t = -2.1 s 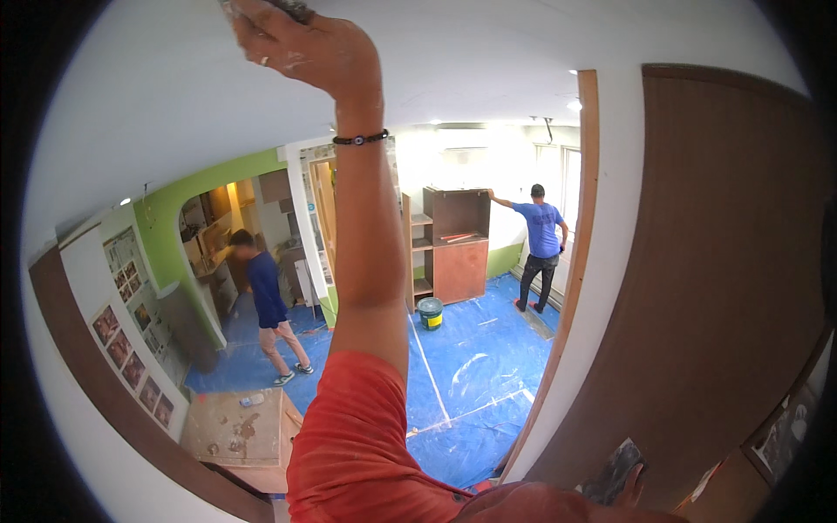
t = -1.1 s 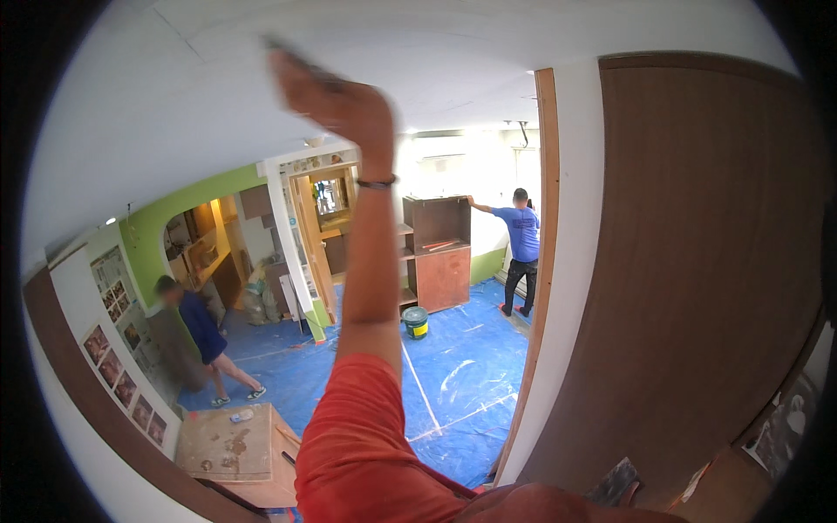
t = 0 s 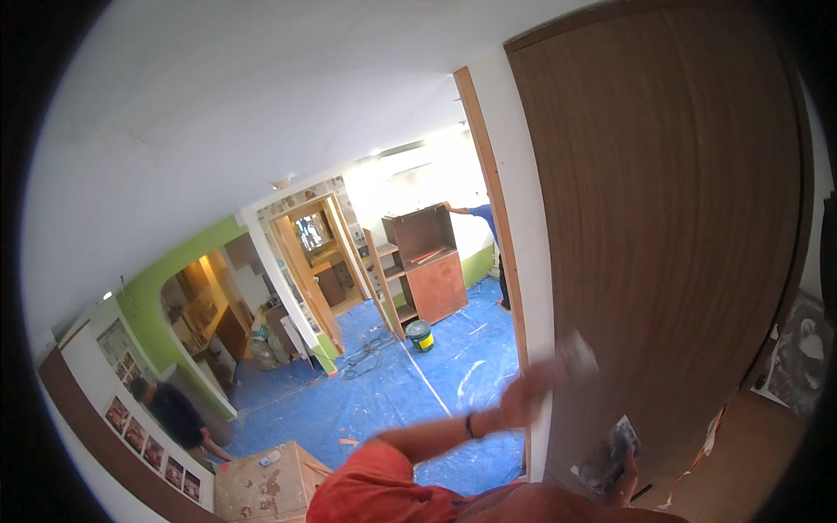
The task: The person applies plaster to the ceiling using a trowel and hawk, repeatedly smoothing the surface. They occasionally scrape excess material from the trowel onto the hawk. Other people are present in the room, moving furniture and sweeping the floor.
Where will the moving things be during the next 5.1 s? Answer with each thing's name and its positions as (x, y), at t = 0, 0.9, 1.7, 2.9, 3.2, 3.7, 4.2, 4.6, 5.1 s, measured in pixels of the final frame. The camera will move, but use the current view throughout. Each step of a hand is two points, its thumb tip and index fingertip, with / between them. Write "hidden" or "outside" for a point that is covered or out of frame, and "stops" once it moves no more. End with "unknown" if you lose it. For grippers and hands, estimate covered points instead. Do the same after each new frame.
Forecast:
grey metal plastering blade: (573, 358) (539, 452) (608, 460) (788, 318) (813, 322) hidden (811, 301) (810, 354) (813, 332)
dark metal plate used as a hawk: (607, 456) (612, 434) outside hidden hidden hidden hidden hidden hidden
left hand: (547, 395)/(567, 366) (526, 448)/(525, 431) (598, 463)/(613, 459) (793, 314)/(784, 304) (819, 304)/(813, 291) unknown
right hand: (644, 452)/(617, 442) (621, 441)/(611, 430) outside unknown

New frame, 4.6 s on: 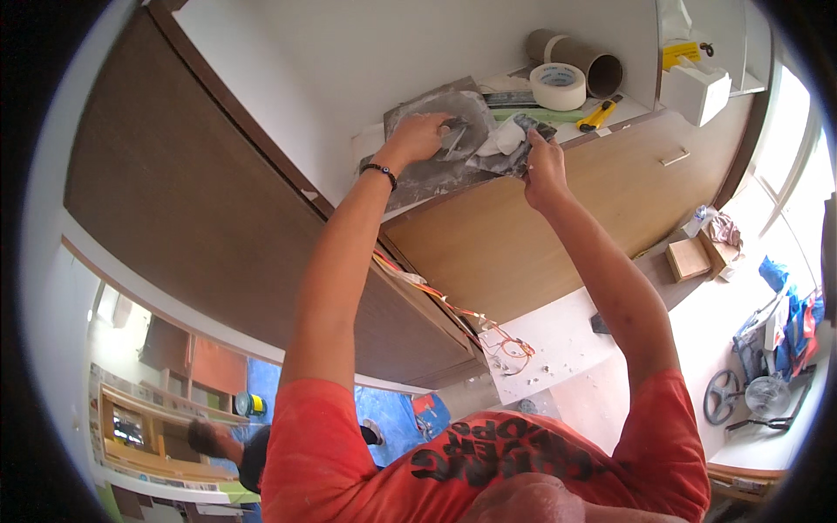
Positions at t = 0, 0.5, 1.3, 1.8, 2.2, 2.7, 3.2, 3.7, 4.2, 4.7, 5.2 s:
grey metal plastering blade: (450, 136) (405, 131) (382, 301) (345, 403) (326, 398) (355, 420) (378, 447) (395, 438) (373, 430) (356, 419) (320, 421)
dark metal plate used as a hawk: (513, 145) (518, 145) (434, 256) (378, 312) (343, 387) (366, 390) (451, 400) (458, 404) (454, 386) (438, 381) (343, 360)
left hand: (443, 131)/(445, 119) (412, 127)/(419, 115) (389, 325)/(389, 303) (322, 412)/(319, 395) (315, 407)/(303, 400) (369, 441)/(359, 426) (381, 449)/(394, 443) (392, 441)/(403, 438) (367, 431)/(373, 426) (348, 418)/(352, 410) (300, 413)/(308, 407)
right hand: (529, 131)/(528, 129) (537, 130)/(534, 130) (453, 220)/(435, 221) (398, 286)/(381, 279) (338, 373)/(346, 378) (369, 363)/(352, 375) (460, 378)/(445, 377) (466, 386)/(449, 385) (462, 368)/(443, 366) (448, 359)/(432, 357) (346, 348)/(340, 349)

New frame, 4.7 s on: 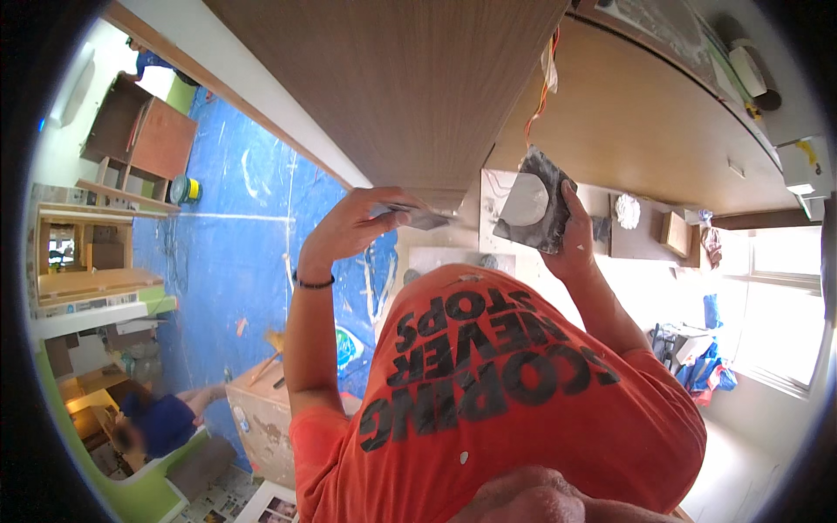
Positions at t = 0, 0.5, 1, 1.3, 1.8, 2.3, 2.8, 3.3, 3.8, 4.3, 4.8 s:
grey metal plastering blade: (418, 217) (378, 209) (250, 142) hidden hidden hidden hidden hidden hidden (791, 233) outside
dark metal plate used as a hawk: (535, 203) (460, 124) (409, 158) (461, 155) (620, 194) (652, 219) (647, 223) (649, 230) (665, 266) (689, 200) (691, 168)
left hand: (406, 213)/(414, 202) (347, 190)/(357, 181) (209, 166)/(218, 129) unknown
right hand: (565, 185)/(540, 173) (493, 109)/(453, 108) (424, 131)/(423, 149) (504, 123)/(474, 126) (665, 191)/(633, 169) (690, 232)/(670, 206) (685, 236)/(664, 211) (687, 249)/(672, 224) (704, 280)/(689, 252) (722, 218)/(705, 181) (714, 171)/(698, 143)

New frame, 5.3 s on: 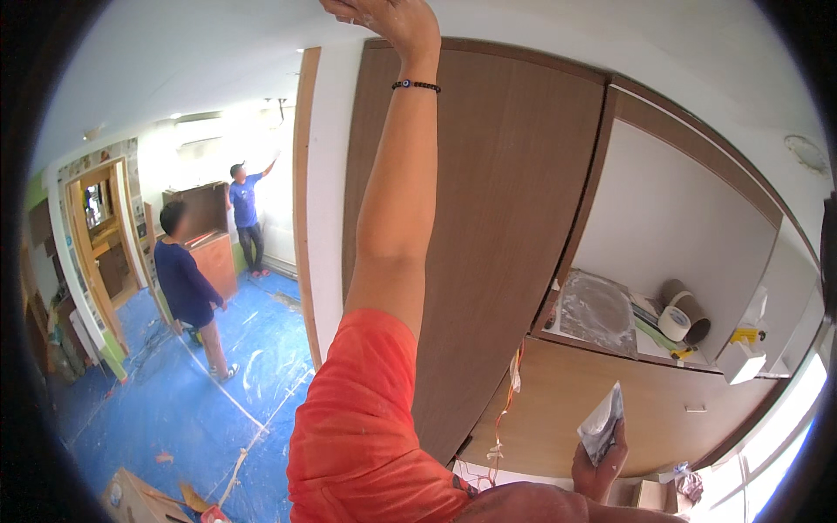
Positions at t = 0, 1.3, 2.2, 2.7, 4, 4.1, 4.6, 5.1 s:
grey metal plastering blade: hidden hidden (663, 406) (518, 248) (700, 148) (646, 257) (484, 440) (475, 426)
dark metal plate used as a hawk: (600, 425) (615, 442) (610, 454) (608, 429) (621, 445) (614, 443) (553, 416) (501, 431)
left hand: outside outside (628, 429)/(658, 413) (489, 271)/(502, 247) (690, 186)/(685, 132) (638, 291)/(638, 246) (471, 435)/(470, 420) (457, 419)/(453, 410)
right hand: (625, 420)/(612, 408) (638, 444)/(626, 431) (636, 450)/(626, 433) (626, 425)/(614, 415) (639, 448)/(631, 434) (638, 442)/(625, 428) (584, 412)/(566, 399) (518, 419)/(502, 421)

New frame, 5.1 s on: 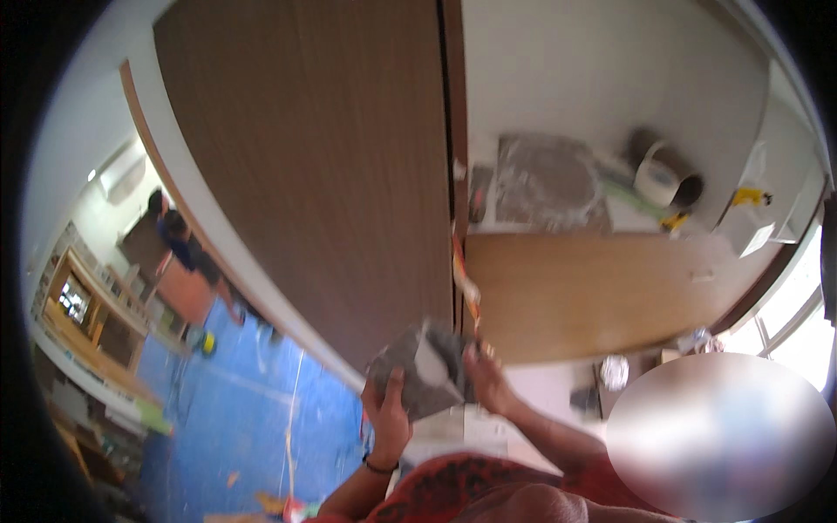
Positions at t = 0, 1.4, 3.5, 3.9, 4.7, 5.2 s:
grey metal plastering blade: (418, 371) (497, 380) (512, 343) hidden hidden hidden
dark metal plate used as a hawk: (460, 362) (602, 380) (519, 407) (615, 424) (602, 474) (578, 487)
left hand: (392, 371)/(389, 358) (493, 365)/(496, 351) (498, 319)/(519, 306) unknown
right hand: (474, 346)/(463, 347) (630, 382)/(617, 358) (557, 397)/(548, 388) (653, 436)/(628, 409) (647, 492)/(615, 473) (625, 511)/(592, 484)

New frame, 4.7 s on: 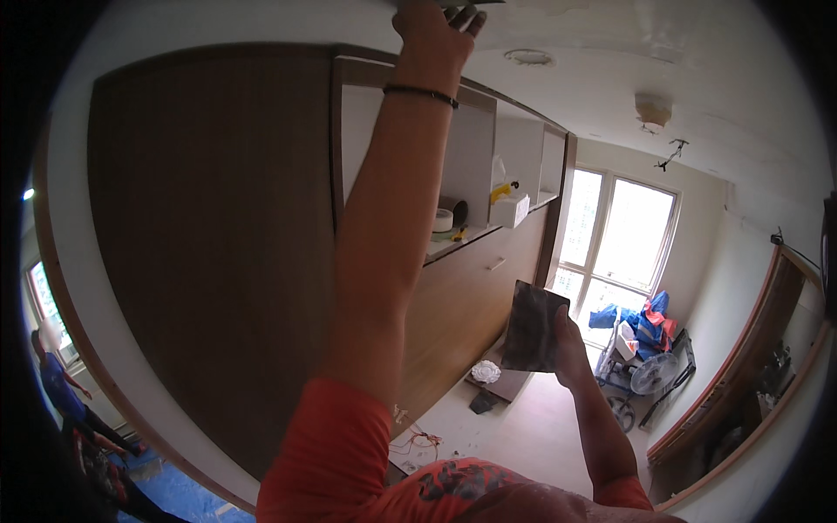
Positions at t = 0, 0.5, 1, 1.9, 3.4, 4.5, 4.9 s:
grey metal plastering blade: (464, 4) hidden hidden hidden (382, 305) outside (511, 100)
dark metal plate used as a hawk: (535, 328) (533, 335) (551, 345) (549, 349) (474, 324) (539, 297) (544, 296)
left hand: outside (384, 15)/(400, 10) (406, 1)/outside (424, 17)/(440, 14) (369, 321)/(390, 296) outside (500, 130)/(516, 102)
right hand: (560, 306)/(540, 323) (560, 311)/(536, 330) (583, 322)/(553, 324) (576, 327)/(551, 330) (487, 314)/(469, 312) (542, 299)/(541, 285) (552, 291)/(541, 284)

